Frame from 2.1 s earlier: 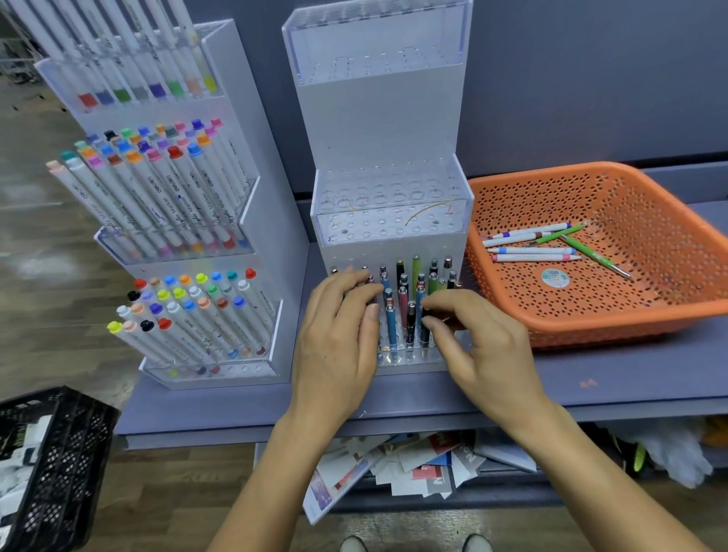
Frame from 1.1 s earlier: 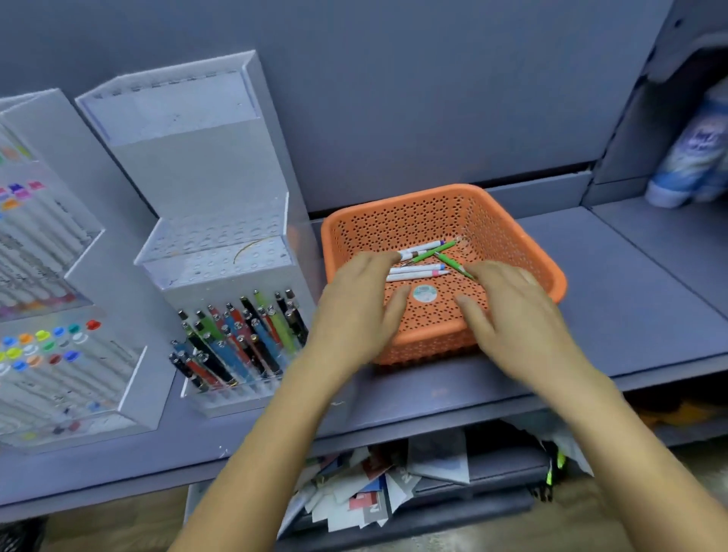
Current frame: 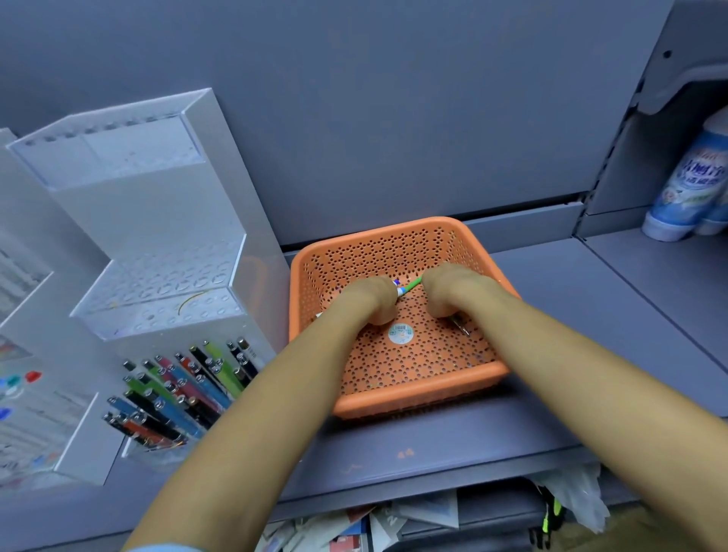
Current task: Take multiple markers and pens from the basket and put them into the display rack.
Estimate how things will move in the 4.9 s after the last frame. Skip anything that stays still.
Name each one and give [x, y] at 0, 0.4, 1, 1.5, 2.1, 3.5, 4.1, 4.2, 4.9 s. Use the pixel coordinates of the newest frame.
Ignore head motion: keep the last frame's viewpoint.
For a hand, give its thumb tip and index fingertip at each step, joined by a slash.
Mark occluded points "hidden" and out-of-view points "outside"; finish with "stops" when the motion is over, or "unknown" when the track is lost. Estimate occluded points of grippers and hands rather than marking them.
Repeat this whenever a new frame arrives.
green pen: [455, 320] [426, 282] [347, 290] [266, 347] [223, 399] [230, 412] stops
green pen: [409, 286] [403, 262] [297, 219] [105, 319] [126, 341] [240, 372] [257, 405] [250, 411] [257, 407]
white marker with brown ends: hidden hidden [271, 379] [97, 505] [77, 492] hidden [64, 461] [70, 458] outside
white marker with pink ends: [369, 311] [358, 314] [281, 323] [101, 451] [99, 460] [107, 426] [69, 440] [66, 439] outside
white marker with blue ends: [363, 317] [350, 319] [269, 319] [81, 450] [83, 459] [87, 447] [48, 447] [40, 446] outside
white marker with purple ends: [395, 285] [390, 261] [277, 296] [96, 415] [100, 429] [105, 422] [60, 424] [52, 423] outside
left hand: [390, 302]/[382, 294] [392, 271]/[391, 282] [302, 249]/[291, 268] [109, 360]/[123, 382] [125, 384]/[120, 402] [139, 380]/[135, 390] [72, 368]/[76, 385] [55, 366]/[52, 389] outside
right hand: [435, 300]/[432, 296] [428, 272]/[423, 256] [343, 299]/[332, 234] [266, 357]/[256, 307] [230, 406]/[203, 368] [243, 359]/[226, 328] [256, 410]/[234, 395] [241, 402]/[232, 387] [53, 446]/[9, 437]

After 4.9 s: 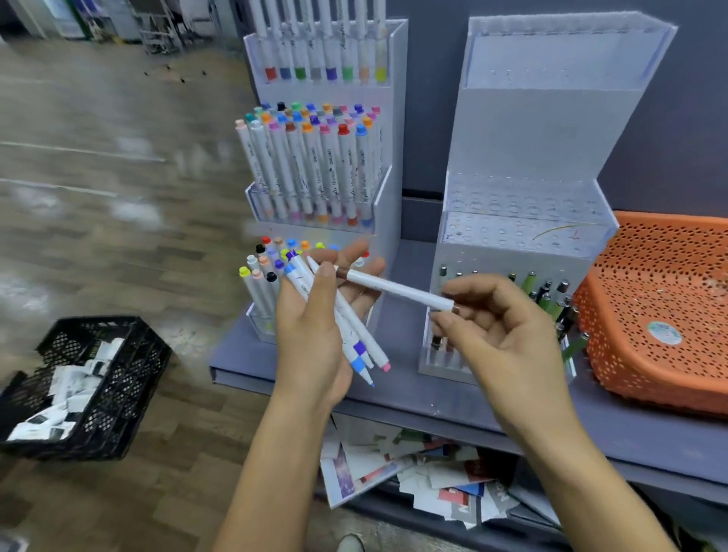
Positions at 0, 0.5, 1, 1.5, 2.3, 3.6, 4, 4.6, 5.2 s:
white marker with brown ends: [397, 290] [372, 282] [302, 287] [297, 307] [281, 304] stops
white marker with pink ends: [351, 318] [293, 310] [244, 304] [246, 320] [266, 271] [311, 310] stops
white marker with blue ends: [330, 324] [243, 313] [239, 324] [222, 321] [204, 309] [237, 313] [266, 315] [332, 286] [331, 299]
white marker with purple ends: [333, 311] [245, 302] [241, 304] [231, 309] [216, 299] [225, 286] [265, 284] [255, 274] [254, 268]
left hand: [329, 260]/[341, 256] [254, 267]/[271, 261] [254, 282]/[266, 280] [244, 270]/[267, 280] [217, 245]/[240, 252] [231, 254]/[236, 296] [282, 262]/[302, 276] [259, 258]/[290, 246] [254, 267]/[288, 257]
right hand: [435, 318]/[439, 298] [403, 257]/[398, 233] [320, 259]/[309, 235] [304, 280]/[304, 279] [307, 288]/[301, 273] [314, 283]/[312, 273] [286, 324]/[263, 253] [342, 294]/[334, 237] [340, 296]/[327, 256]

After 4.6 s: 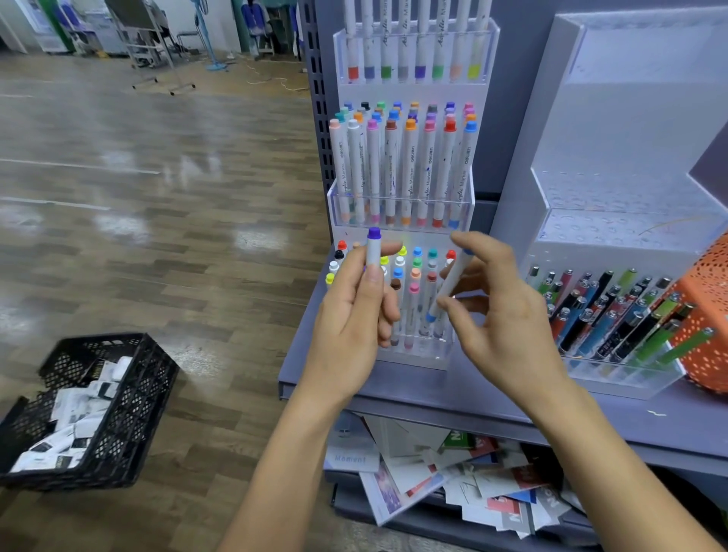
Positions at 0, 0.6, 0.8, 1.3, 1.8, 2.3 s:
white marker with blue ends: [447, 289] [436, 303] [434, 303] [428, 321] stops
white marker with purple ends: [372, 279] [370, 272] [371, 276] [380, 279] [455, 288] [461, 296]
left hand: [380, 261]/[407, 247] [373, 271]/[405, 260] [370, 274]/[398, 283] [377, 286]/[405, 284] [441, 303]/[448, 285] [391, 293]/[383, 263]
right hand: [443, 298]/[453, 237] [437, 300]/[431, 258] [438, 295]/[434, 255] [430, 298]/[429, 286] [475, 268]/[502, 226] [471, 278]/[477, 253]

